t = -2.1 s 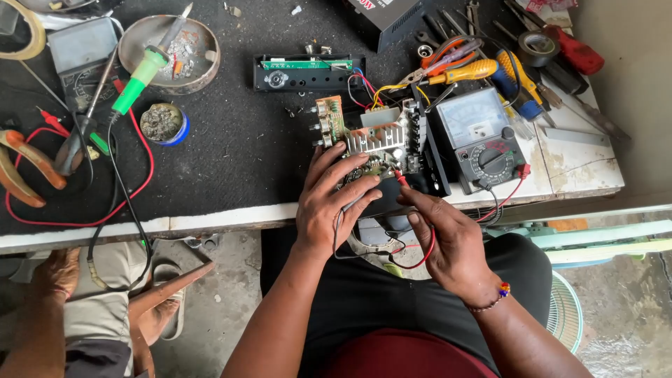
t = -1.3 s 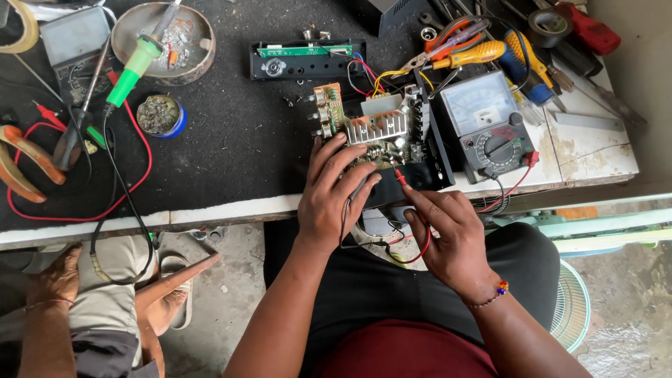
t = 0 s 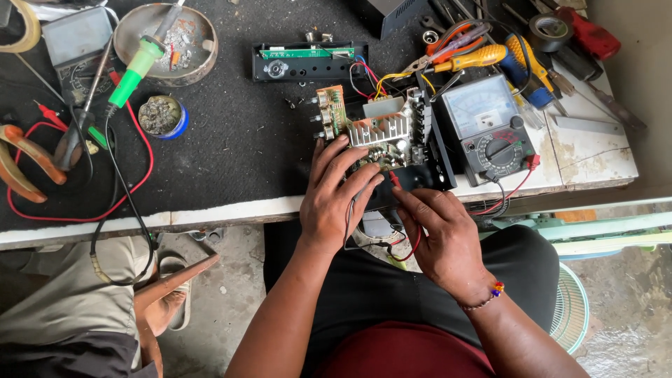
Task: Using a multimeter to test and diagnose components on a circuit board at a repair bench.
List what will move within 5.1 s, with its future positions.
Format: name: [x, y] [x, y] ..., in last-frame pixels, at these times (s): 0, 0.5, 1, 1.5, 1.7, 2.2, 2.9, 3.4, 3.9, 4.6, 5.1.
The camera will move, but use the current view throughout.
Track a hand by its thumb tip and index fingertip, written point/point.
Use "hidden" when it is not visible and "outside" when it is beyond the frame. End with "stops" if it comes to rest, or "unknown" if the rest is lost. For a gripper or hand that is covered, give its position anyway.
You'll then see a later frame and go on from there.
red multimeter test probe: [396, 182] [397, 183] [398, 186] [422, 184] [420, 182] [418, 182] [401, 171] [394, 156] [394, 155] [397, 158] [384, 199]
right hand: [401, 207]/[394, 190] [400, 208]/[395, 191] [402, 211]/[393, 196] [423, 211]/[415, 197] [421, 208]/[413, 194] [420, 208]/[412, 194] [405, 201]/[396, 182] [408, 181]/[398, 162] [407, 180]/[399, 162] [409, 184]/[400, 168] [383, 225]/[379, 216]

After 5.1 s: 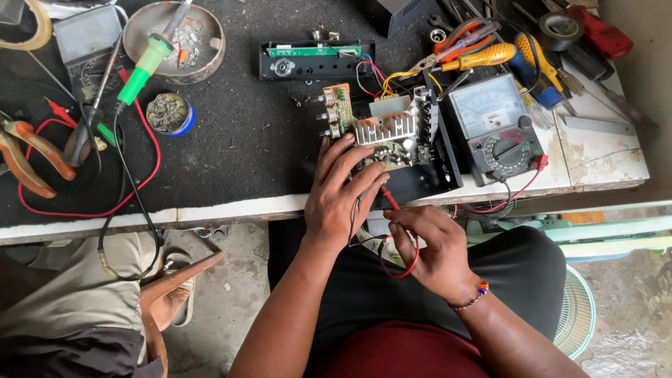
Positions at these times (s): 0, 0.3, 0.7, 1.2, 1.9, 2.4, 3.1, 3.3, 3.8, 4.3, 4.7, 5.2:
red multimeter test probe: [390, 198] [388, 199] [388, 199] [405, 181] [409, 162] [408, 161] [410, 160] [410, 160] [411, 160] [406, 163] stops
right hand: [388, 225]/[385, 215] [383, 227]/[381, 216] [383, 226]/[381, 215] [410, 213]/[403, 191] [420, 183]/[414, 165] [423, 183]/[415, 166] [431, 180]/[421, 164] [430, 179]/[421, 165] [430, 179]/[421, 164] [410, 191]/[401, 174] [406, 189]/[399, 169] [409, 186]/[401, 167]

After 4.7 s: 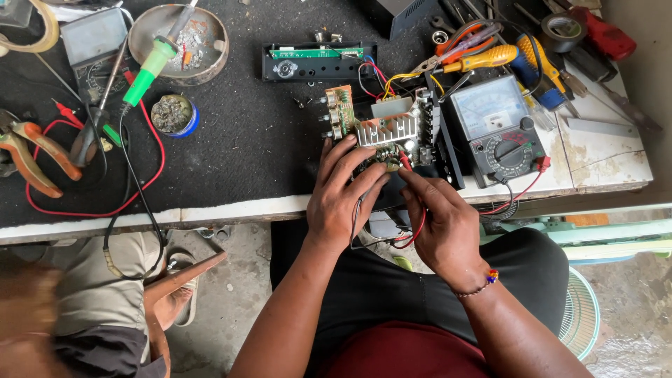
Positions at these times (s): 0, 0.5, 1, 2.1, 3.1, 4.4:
red multimeter test probe: [406, 163] [406, 160] [406, 161] [430, 155] stops
right hand: [407, 190]/[401, 170] [410, 187]/[402, 168] [411, 186]/[403, 167] [439, 177]/[441, 160] stops

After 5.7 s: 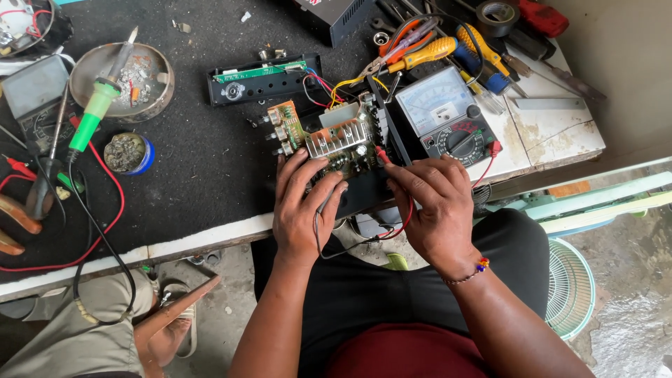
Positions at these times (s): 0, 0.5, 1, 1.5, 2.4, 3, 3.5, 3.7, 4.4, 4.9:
red multimeter test probe: [383, 158] [383, 157] [383, 157] [379, 157] [379, 157] [377, 157] [377, 158] [380, 156] [379, 132] [375, 133]
right hand: [391, 178]/[389, 165] [391, 177]/[388, 163] [391, 178]/[388, 165] [388, 180]/[385, 166] [389, 181]/[383, 166] [387, 181]/[381, 168] [388, 181]/[381, 168] [392, 178]/[386, 165] [392, 153]/[388, 137] [387, 154]/[384, 138]

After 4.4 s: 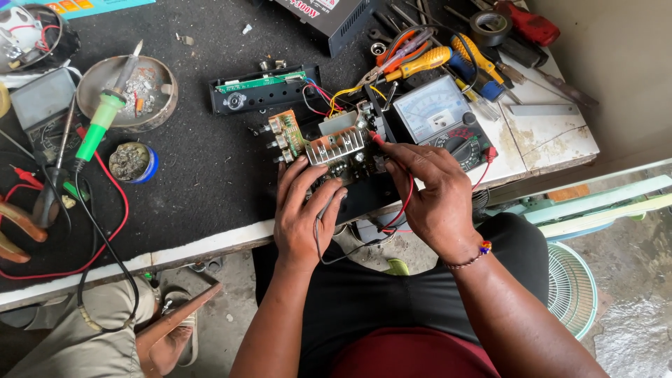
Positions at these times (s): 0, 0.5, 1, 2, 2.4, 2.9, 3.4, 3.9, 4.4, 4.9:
right hand: [389, 160]/[385, 145] [385, 161]/[381, 145] [385, 162]/[381, 147] [386, 169]/[382, 154] stops

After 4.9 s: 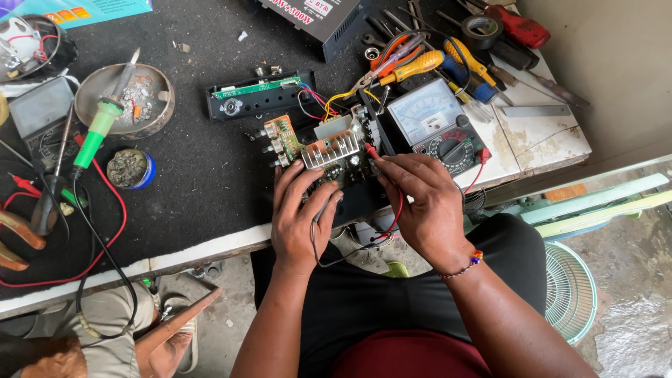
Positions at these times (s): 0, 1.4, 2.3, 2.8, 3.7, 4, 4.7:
red multimeter test probe: [372, 152] [370, 151] [370, 151] [373, 150] [359, 202] stops
right hand: [381, 172]/[377, 160] [381, 173]/[375, 159] [381, 173]/[375, 161] [384, 171]/[377, 159] [370, 227]/[364, 216] stops

